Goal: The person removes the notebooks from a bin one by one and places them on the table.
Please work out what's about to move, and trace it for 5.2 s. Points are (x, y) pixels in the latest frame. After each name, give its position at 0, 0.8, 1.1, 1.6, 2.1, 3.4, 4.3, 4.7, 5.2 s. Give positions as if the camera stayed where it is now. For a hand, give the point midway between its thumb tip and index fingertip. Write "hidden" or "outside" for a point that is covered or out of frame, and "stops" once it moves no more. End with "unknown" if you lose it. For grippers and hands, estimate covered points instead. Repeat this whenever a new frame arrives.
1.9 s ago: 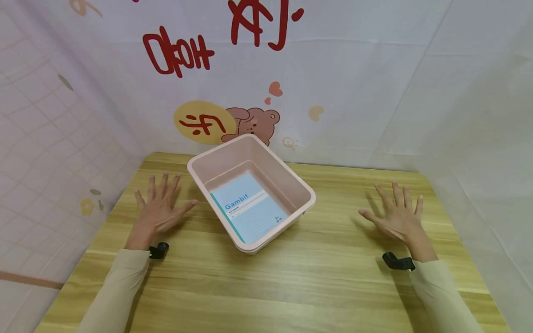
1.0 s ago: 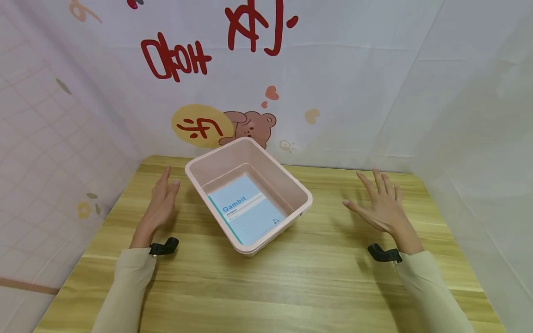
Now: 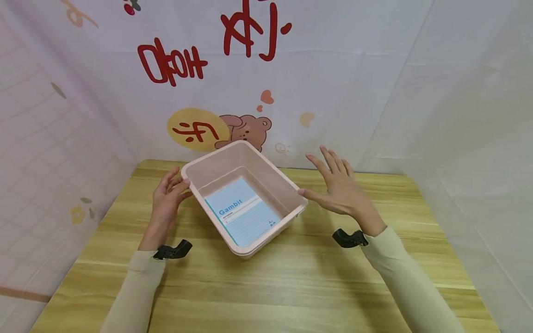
right hand: (308, 173) (267, 172) (251, 171) (231, 176) (221, 187) (210, 205) (212, 206) (213, 203) (213, 201)

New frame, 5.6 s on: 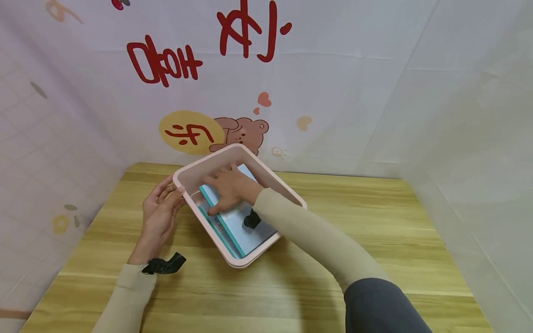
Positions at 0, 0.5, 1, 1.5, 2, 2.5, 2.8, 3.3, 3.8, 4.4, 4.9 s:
light blue Gambit notebook: (241, 208) (236, 198) (238, 190) (250, 175) (277, 162) (311, 160) (327, 165) (337, 181) (333, 195) (329, 203) (327, 205)
right hand: (204, 197) (202, 181) (202, 165) (213, 140) (244, 125) (285, 126) (305, 133) (316, 152) (313, 167) (306, 181) (305, 179)

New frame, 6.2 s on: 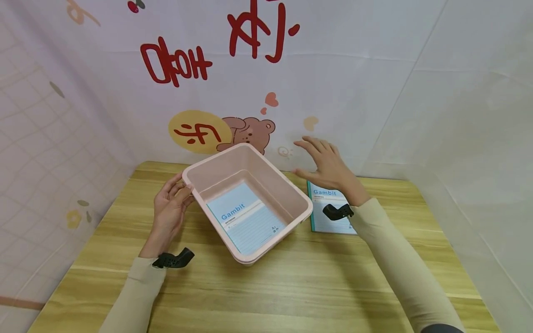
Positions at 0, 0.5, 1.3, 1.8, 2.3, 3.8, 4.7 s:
right hand: (295, 157) (274, 153) (237, 167) (222, 182) (218, 190) (217, 212) (217, 209)

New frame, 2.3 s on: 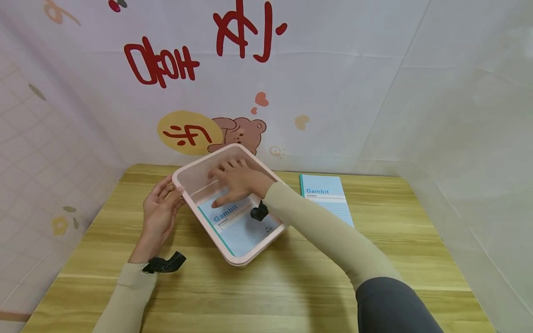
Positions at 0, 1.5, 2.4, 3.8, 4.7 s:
light blue Gambit notebook: (236, 219) (237, 220) (243, 216) (240, 204) (238, 191)
right hand: (209, 191) (209, 214) (208, 211) (205, 194) (204, 175)

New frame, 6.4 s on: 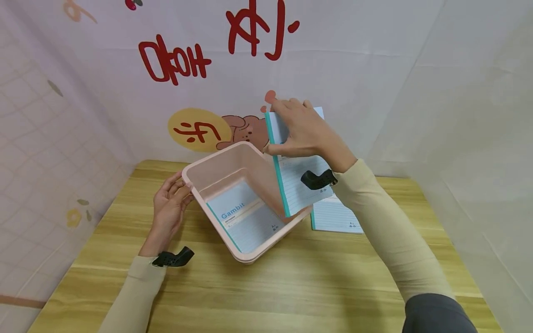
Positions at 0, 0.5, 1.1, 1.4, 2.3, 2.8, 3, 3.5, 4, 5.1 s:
light blue Gambit notebook: (301, 161) (334, 167) (366, 189) (382, 198) (383, 204) stops
right hand: (268, 129) (309, 140) (343, 164) (358, 171) (359, 180) (352, 184) (353, 183) (352, 176) (346, 171) (308, 160)

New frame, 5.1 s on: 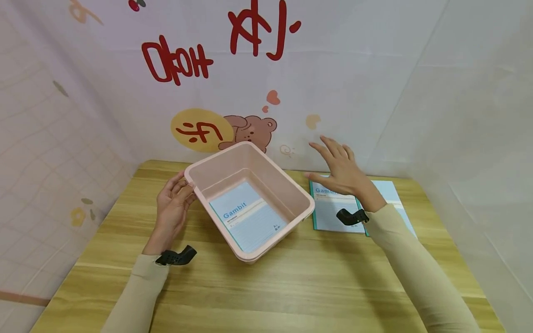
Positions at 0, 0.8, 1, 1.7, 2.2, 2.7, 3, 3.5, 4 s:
right hand: (309, 159) (279, 157) (272, 157) (255, 159) (234, 165) (222, 178) (221, 186) (221, 198) (221, 208)

